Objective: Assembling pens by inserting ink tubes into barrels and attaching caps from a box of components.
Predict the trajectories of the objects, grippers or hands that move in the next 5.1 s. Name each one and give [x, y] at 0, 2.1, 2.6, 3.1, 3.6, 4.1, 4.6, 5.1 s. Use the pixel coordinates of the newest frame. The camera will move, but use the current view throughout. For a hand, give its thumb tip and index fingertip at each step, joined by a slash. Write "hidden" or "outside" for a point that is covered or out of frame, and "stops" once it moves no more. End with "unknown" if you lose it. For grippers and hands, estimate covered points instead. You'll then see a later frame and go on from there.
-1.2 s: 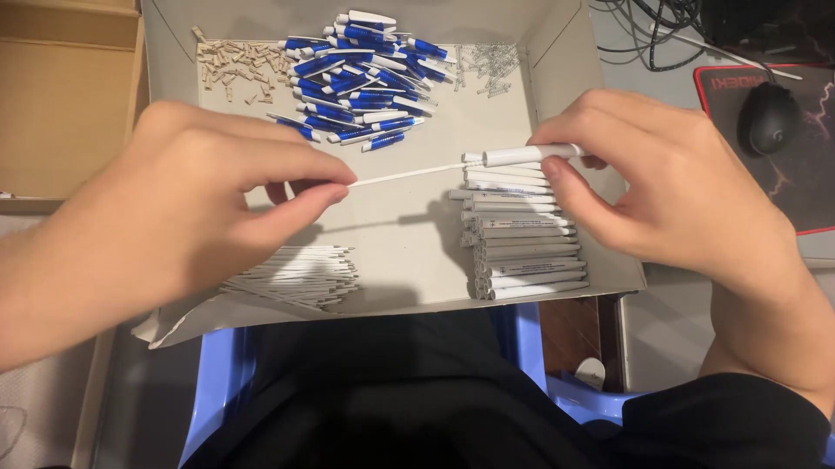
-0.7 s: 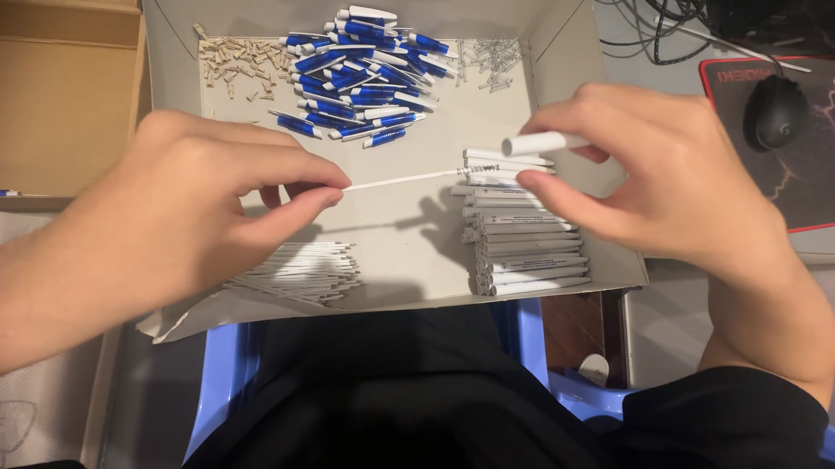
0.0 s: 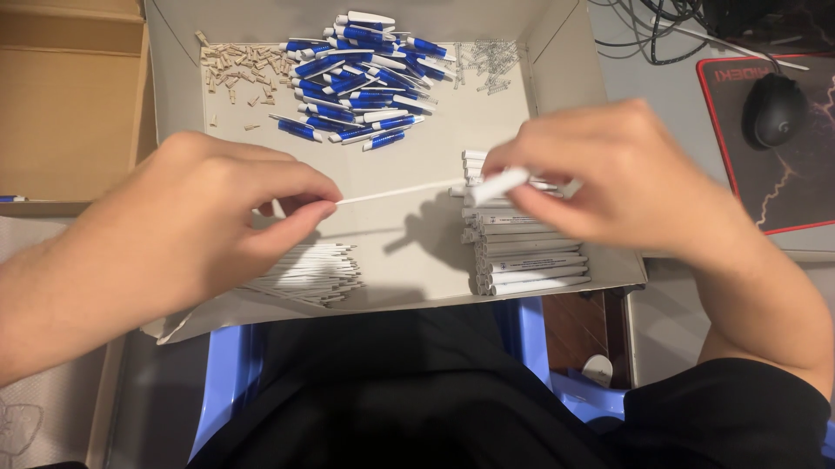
white pen barrel: [509, 181] [533, 276] [541, 270] stops
white pen barrel: hidden hidden hidden hidden [459, 164] [455, 179] [463, 180] [456, 190]
right hand: [512, 168]/[496, 173] [543, 272]/[535, 263] [541, 248]/[532, 238] [534, 179]/[527, 161] [442, 179]/[434, 144] [474, 190]/[466, 195] [481, 189]/[470, 178] [479, 188]/[475, 203]

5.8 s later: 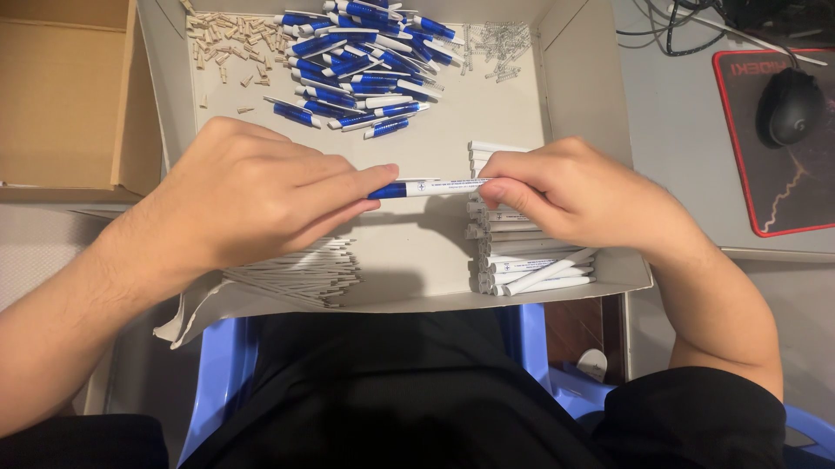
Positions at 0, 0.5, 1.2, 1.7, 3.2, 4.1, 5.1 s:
white pen barrel: [466, 185] [466, 185] [439, 159] [432, 180] stops
blue and white pen cap: [380, 191] [379, 189] [340, 160] [336, 185] [336, 190] stops
left hand: [374, 200]/[385, 176] [369, 185]/[360, 191] [333, 170]/[340, 162] [325, 186]/[320, 195] [321, 187]/[301, 208] stops
right hand: [491, 188]/[497, 209] [489, 188]/[513, 207] [515, 152]/[498, 176] [499, 182]/[505, 189] [492, 191]/[493, 183] [492, 189]/[490, 186] [497, 181]/[481, 178]

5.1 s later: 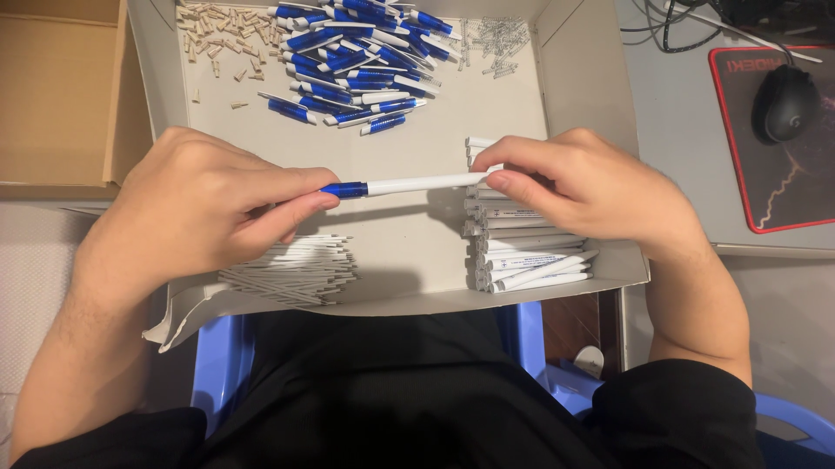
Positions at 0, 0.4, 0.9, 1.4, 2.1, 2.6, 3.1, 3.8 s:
left hand: [322, 189]/[300, 210] [322, 188]/[299, 210] [322, 189]/[302, 209] [324, 185]/[307, 204] [322, 187]/[310, 204] [323, 187]/[305, 208] [323, 187]/[312, 204] [323, 188]/[319, 199]

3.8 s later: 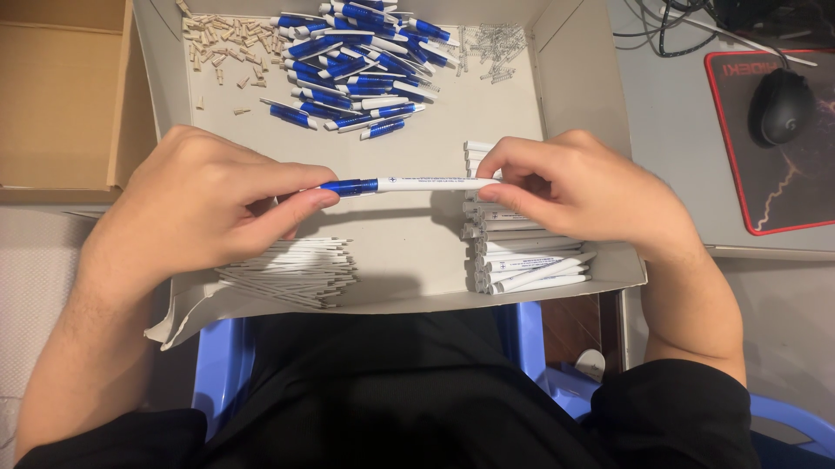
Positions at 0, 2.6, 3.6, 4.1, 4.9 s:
white pen barrel: [441, 184] [473, 127] [467, 138] [484, 184] [537, 174]
blue and white pen cap: [342, 188] outside hidden hidden hidden
left hand: [323, 192]/[319, 203] outside [389, 155]/[401, 122] [429, 196]/[417, 209] [354, 193]/[351, 211]
right hand: [487, 195]/[488, 187] [519, 158]/[525, 161] [513, 168]/[522, 175] [503, 196]/[478, 169] [547, 181]/[535, 171]

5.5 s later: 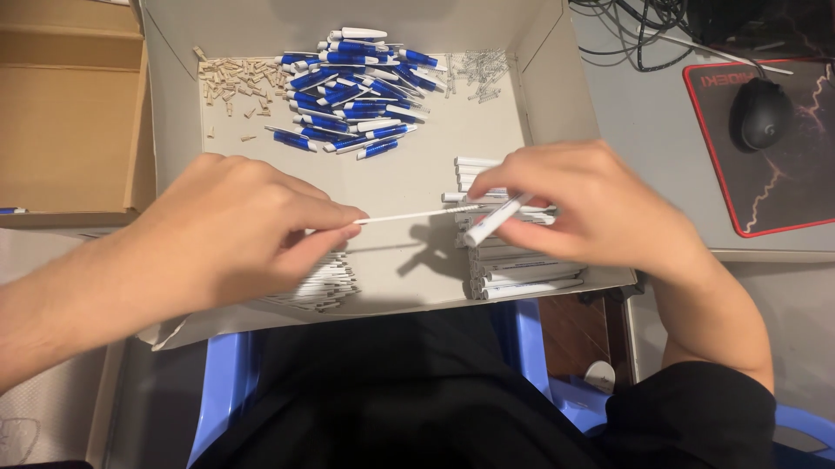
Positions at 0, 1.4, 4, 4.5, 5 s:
white pen barrel: [498, 218] [499, 53] hidden hidden hidden
thin white ink tube: [415, 215] [308, 254] hidden hidden hidden
white pen with blue cap: hidden hidden hidden [403, 154] [414, 174]
left hand: [339, 222]/[310, 254] [223, 229]/[237, 257] unknown
right hand: [492, 212]/[482, 199] [529, 53]/[513, 43] [522, 294]/[509, 247] [430, 182]/[405, 130] [451, 181]/[434, 179]

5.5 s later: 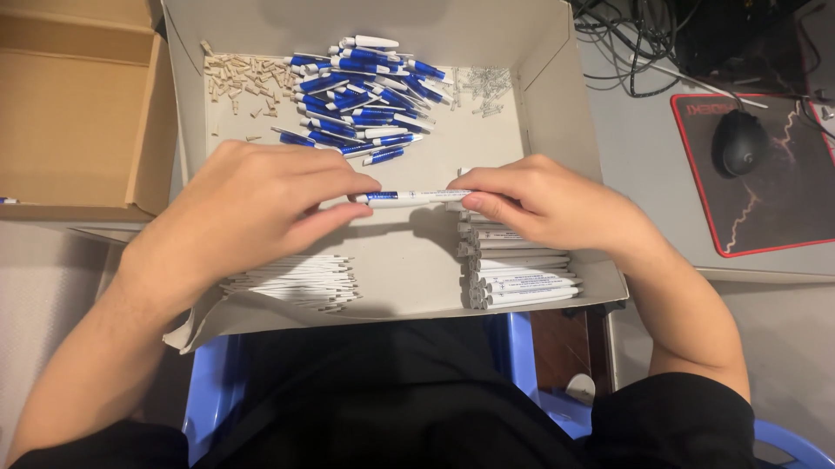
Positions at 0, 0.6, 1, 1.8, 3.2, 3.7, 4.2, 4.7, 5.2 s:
white pen with blue cap: [428, 197] [428, 188] [427, 192] [425, 202] [405, 206] [408, 208] [408, 210] stops
left hand: [364, 208]/[366, 191] [370, 206]/[380, 158] [364, 200]/[368, 191] [363, 210]/[364, 201] [337, 220]/[344, 207] [337, 220]/[343, 210] [338, 217]/[345, 216] [337, 230]/[344, 219] [338, 230]/[343, 220]
right hand: [467, 200]/[451, 206] [472, 194]/[464, 202] [474, 192]/[468, 204] [474, 203]/[471, 215] [484, 196]/[475, 204] [476, 211]/[481, 202] [479, 209]/[480, 211] [482, 201]/[479, 216] [482, 204]/[475, 215]

